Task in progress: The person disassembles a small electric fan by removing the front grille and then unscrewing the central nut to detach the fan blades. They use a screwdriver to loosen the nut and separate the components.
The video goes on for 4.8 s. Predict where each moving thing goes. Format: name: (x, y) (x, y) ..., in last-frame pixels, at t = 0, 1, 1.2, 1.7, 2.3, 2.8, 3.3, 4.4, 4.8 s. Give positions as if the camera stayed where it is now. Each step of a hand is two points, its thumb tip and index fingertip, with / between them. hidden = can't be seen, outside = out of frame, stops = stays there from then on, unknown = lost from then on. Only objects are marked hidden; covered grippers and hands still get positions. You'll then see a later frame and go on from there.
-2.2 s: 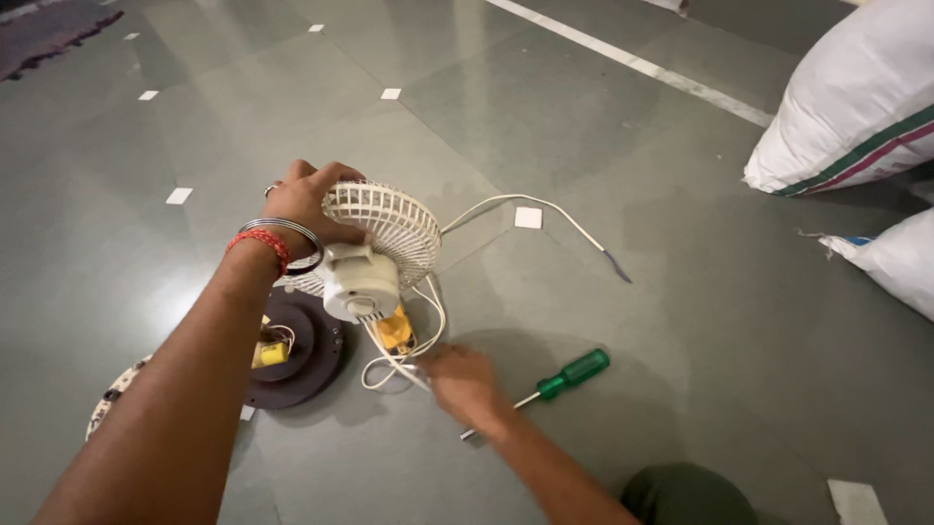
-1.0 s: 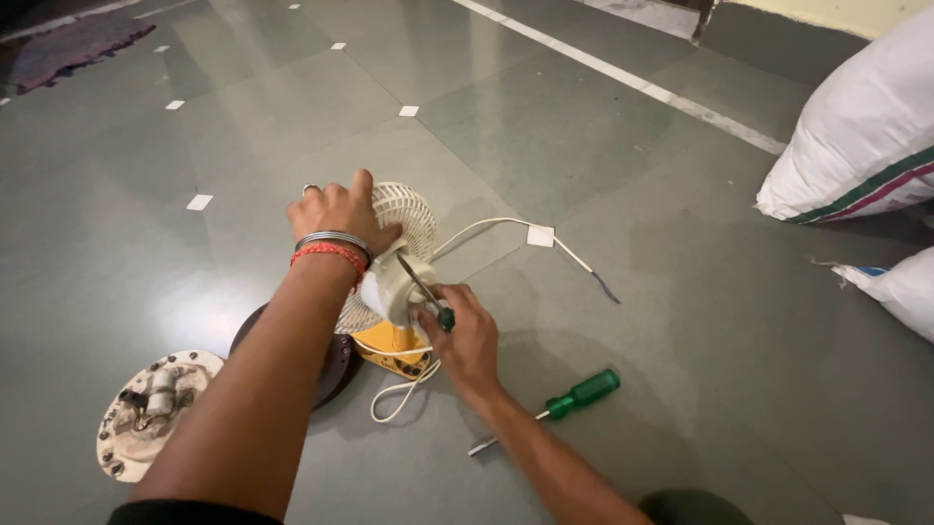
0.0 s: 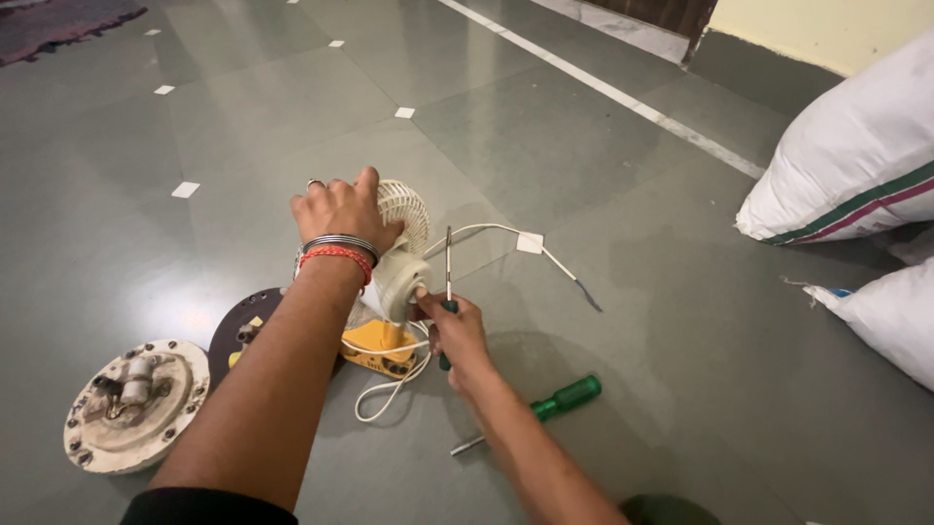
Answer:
right hand: (422, 293)/(420, 311) (441, 294)/(433, 316) (426, 294)/(418, 320) (420, 294)/(418, 316) (422, 291)/(422, 312) (410, 304)/(426, 296) (421, 289)/(420, 308) (420, 292)/(417, 308) (428, 289)/(420, 309)

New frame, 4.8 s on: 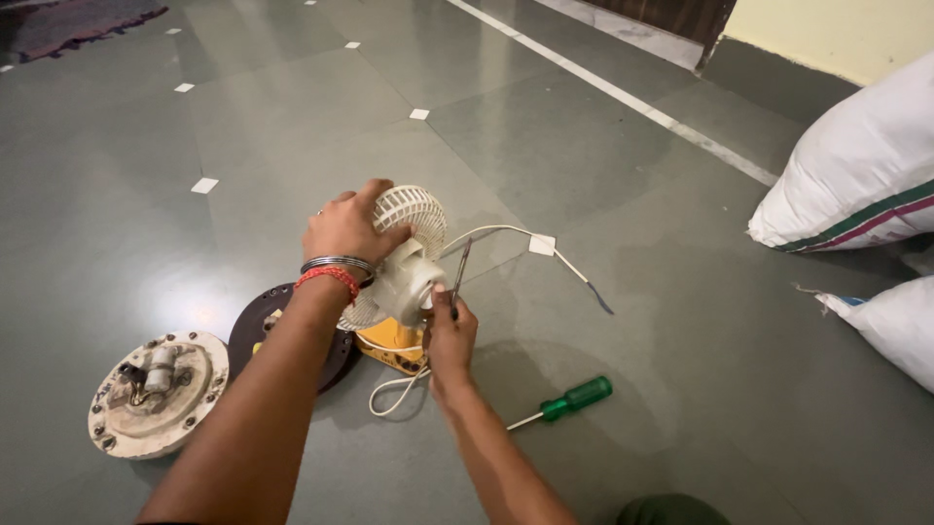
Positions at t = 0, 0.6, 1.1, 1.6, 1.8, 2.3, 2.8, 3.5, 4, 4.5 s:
thin screwdriver with dark green handle: (454, 296) (451, 296) (463, 275) (462, 346) (464, 347) (490, 348) (458, 330) (447, 348) (447, 357) (445, 358)
left hand: (410, 233)/(385, 187) (412, 232)/(386, 184) (396, 230)/(372, 170) (394, 220)/(363, 169) (395, 219)/(362, 166) (405, 231)/(378, 176) (387, 279)/(364, 202) (394, 270)/(387, 210) (433, 221)/(400, 212) (430, 219)/(399, 214)
right hand: (439, 287)/(431, 307) (437, 285)/(430, 307) (444, 262)/(439, 282) (450, 357)/(457, 350) (455, 355)/(454, 351) (476, 350)/(479, 358) (444, 302)/(434, 327) (441, 306)/(435, 326) (431, 320)/(429, 331) (431, 322)/(430, 332)

